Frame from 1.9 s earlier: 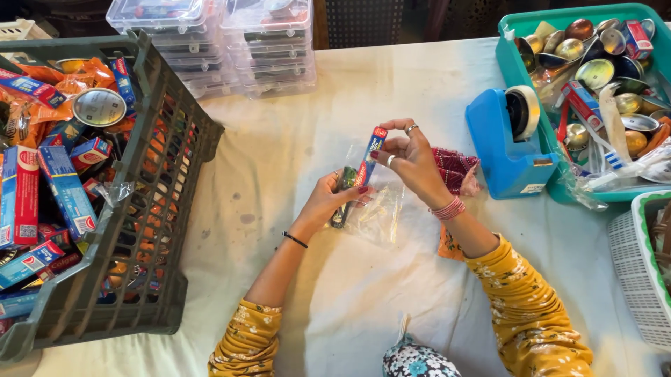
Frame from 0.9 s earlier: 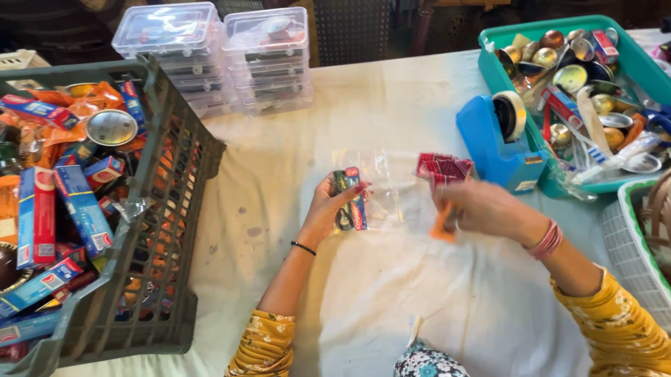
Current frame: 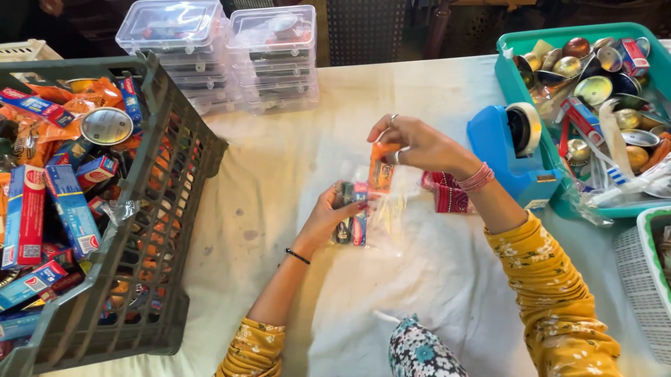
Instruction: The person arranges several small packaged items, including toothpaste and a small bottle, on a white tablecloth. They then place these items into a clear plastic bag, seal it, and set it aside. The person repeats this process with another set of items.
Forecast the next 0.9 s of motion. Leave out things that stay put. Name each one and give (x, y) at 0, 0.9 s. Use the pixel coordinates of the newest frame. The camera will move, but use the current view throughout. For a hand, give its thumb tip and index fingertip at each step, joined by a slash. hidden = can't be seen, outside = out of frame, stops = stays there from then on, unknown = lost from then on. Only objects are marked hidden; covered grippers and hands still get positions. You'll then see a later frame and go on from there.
orange soap packet: (382, 168) (382, 207)
left hand: (363, 208)/(364, 189) (357, 193)/(357, 174)
right hand: (389, 161)/(373, 143) (401, 192)/(397, 187)

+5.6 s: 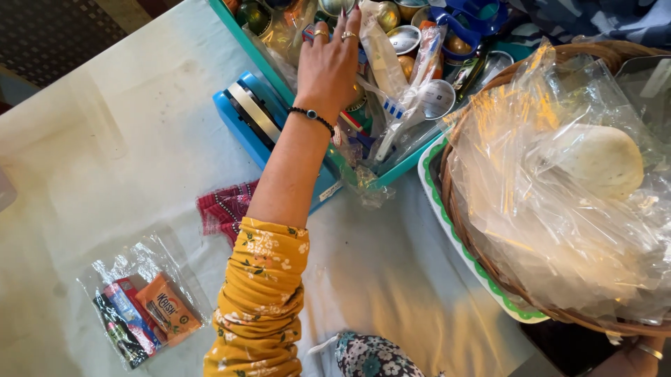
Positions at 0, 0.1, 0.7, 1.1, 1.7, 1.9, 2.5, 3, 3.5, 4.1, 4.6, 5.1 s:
red and blue toothpaste box: (310, 35) (310, 35) (353, 54) (351, 54) (347, 55) (349, 61) (333, 13) (123, 162) outside (100, 301) (134, 257) (159, 230)
small dark green bottle: hidden hidden hidden hidden hidden hidden (307, 5) (71, 134) (83, 244) (91, 318) (82, 314) (149, 236)
wicker basket of plastic bags: (571, 188) (569, 184) (563, 185) (580, 181) (585, 174) (581, 173) (593, 172) (592, 159) (521, 186) (451, 198) stops
left hand: (344, 70)/(355, 6) (345, 75)/(356, 1) (343, 77)/(340, 27) (346, 77)/(334, 37) (326, 73)/(326, 6) (328, 76)/(329, 15) (339, 26)/outside (108, 158)/(144, 146) outside (94, 317)/(108, 293) (91, 315)/(105, 288) (65, 279)/(21, 279)
right hand: outside (651, 319)/(650, 288) (637, 320)/(634, 288) (648, 310)/(622, 288) (622, 297)/(638, 271) (638, 306)/(638, 269) (632, 310)/(623, 274) (633, 299)/(614, 276) (498, 306)/(482, 271) (112, 348)/(108, 301) (158, 270)/(141, 259) (171, 248)/(172, 222)

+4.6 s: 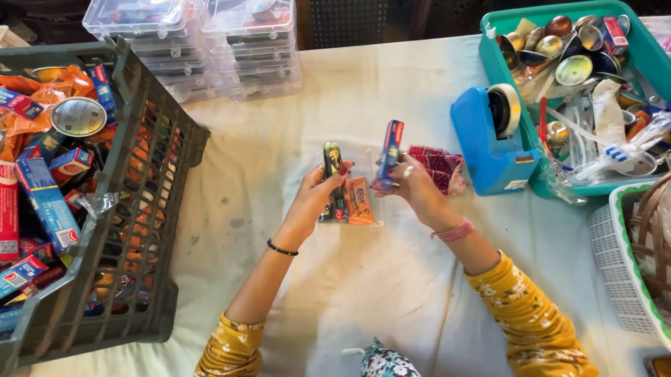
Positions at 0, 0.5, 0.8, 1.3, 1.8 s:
clear plastic bag: (351, 194) (351, 194) (340, 187) (267, 142) (260, 127)
red and blue toothpaste box: (341, 204) (341, 204) (337, 191) (267, 145) hidden
small dark green bottle: (326, 209) (326, 209) (323, 194) (252, 150) hidden
orange soap packet: (360, 201) (360, 201) (355, 201) (283, 150) (269, 134)
small dark green bottle: (333, 173) (386, 153) (383, 162) (384, 169) (379, 167)
left hand: (341, 175)/(352, 166) (333, 149)/(303, 138) (322, 171)/(310, 174) (242, 130)/(230, 123) (262, 125)/(241, 101)
right hand: (394, 171)/(380, 161) (400, 165)/(402, 153) stops

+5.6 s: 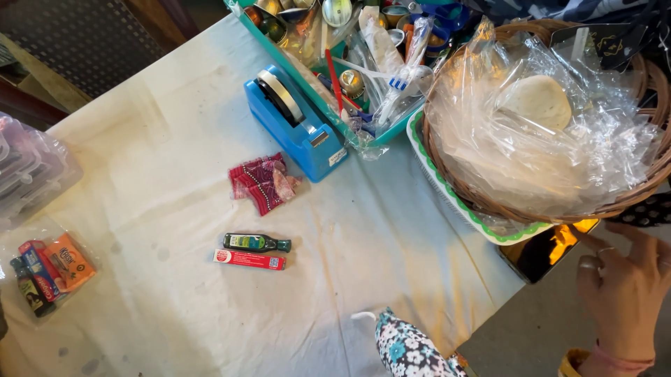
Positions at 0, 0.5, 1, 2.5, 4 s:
red and blue toothpaste box: hidden hidden hidden (212, 289) (192, 301)
right hand: (603, 267)/(588, 249) (600, 255)/(601, 237) (443, 254)/(433, 246) (269, 262)/(254, 228) (269, 270)/(251, 257)

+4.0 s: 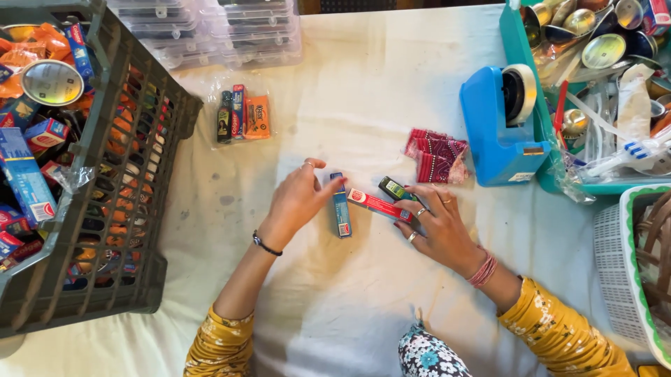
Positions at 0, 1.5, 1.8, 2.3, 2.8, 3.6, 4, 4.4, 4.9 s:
red and blue toothpaste box: (379, 205) (383, 215) (380, 218) (384, 218) (395, 208) (390, 211) (406, 218) (390, 220) (394, 202)
red and blue toothpaste box: (341, 205) outside outside stops
round foil-topped capsule: (51, 83) (51, 83) (51, 83) (51, 83) (51, 83) (47, 58) (345, 198) (356, 265) (356, 265)
left hand: (342, 183)/(323, 165) outside outside outside (49, 104)/outside (80, 67)/(43, 44) (354, 208)/(351, 184) (342, 181)/(345, 169) (384, 185)/(389, 153)
right hand: (400, 224)/(398, 203) (406, 218)/(406, 187) (405, 220)/(404, 188) (405, 222)/(406, 189) (406, 222)/(408, 187) (400, 224)/(401, 189) (405, 226)/(401, 187) (400, 210)/(400, 178) (442, 174)/(445, 148)

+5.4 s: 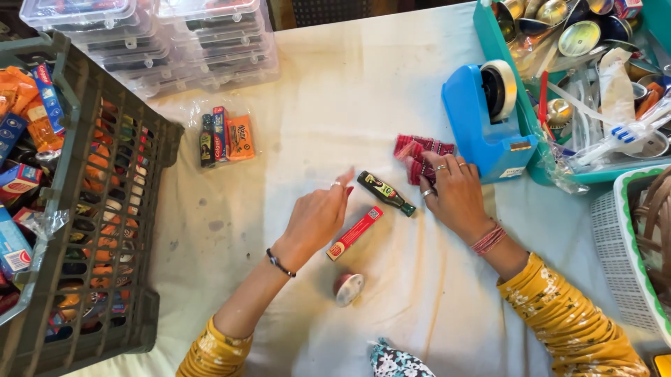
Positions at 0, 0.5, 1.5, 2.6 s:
small dark green bottle: (386, 194) (388, 195) (359, 196) (375, 189)
red patterned cloth: (421, 157) (422, 158) (393, 178) (385, 175)
left hand: (349, 195)/(348, 181) (367, 200)/(371, 178) (355, 195)/(364, 183) (367, 211)/(371, 189)
right hand: (423, 181)/(424, 156) (425, 181)/(429, 167) (396, 212)/(375, 194) (400, 172)/(388, 170)

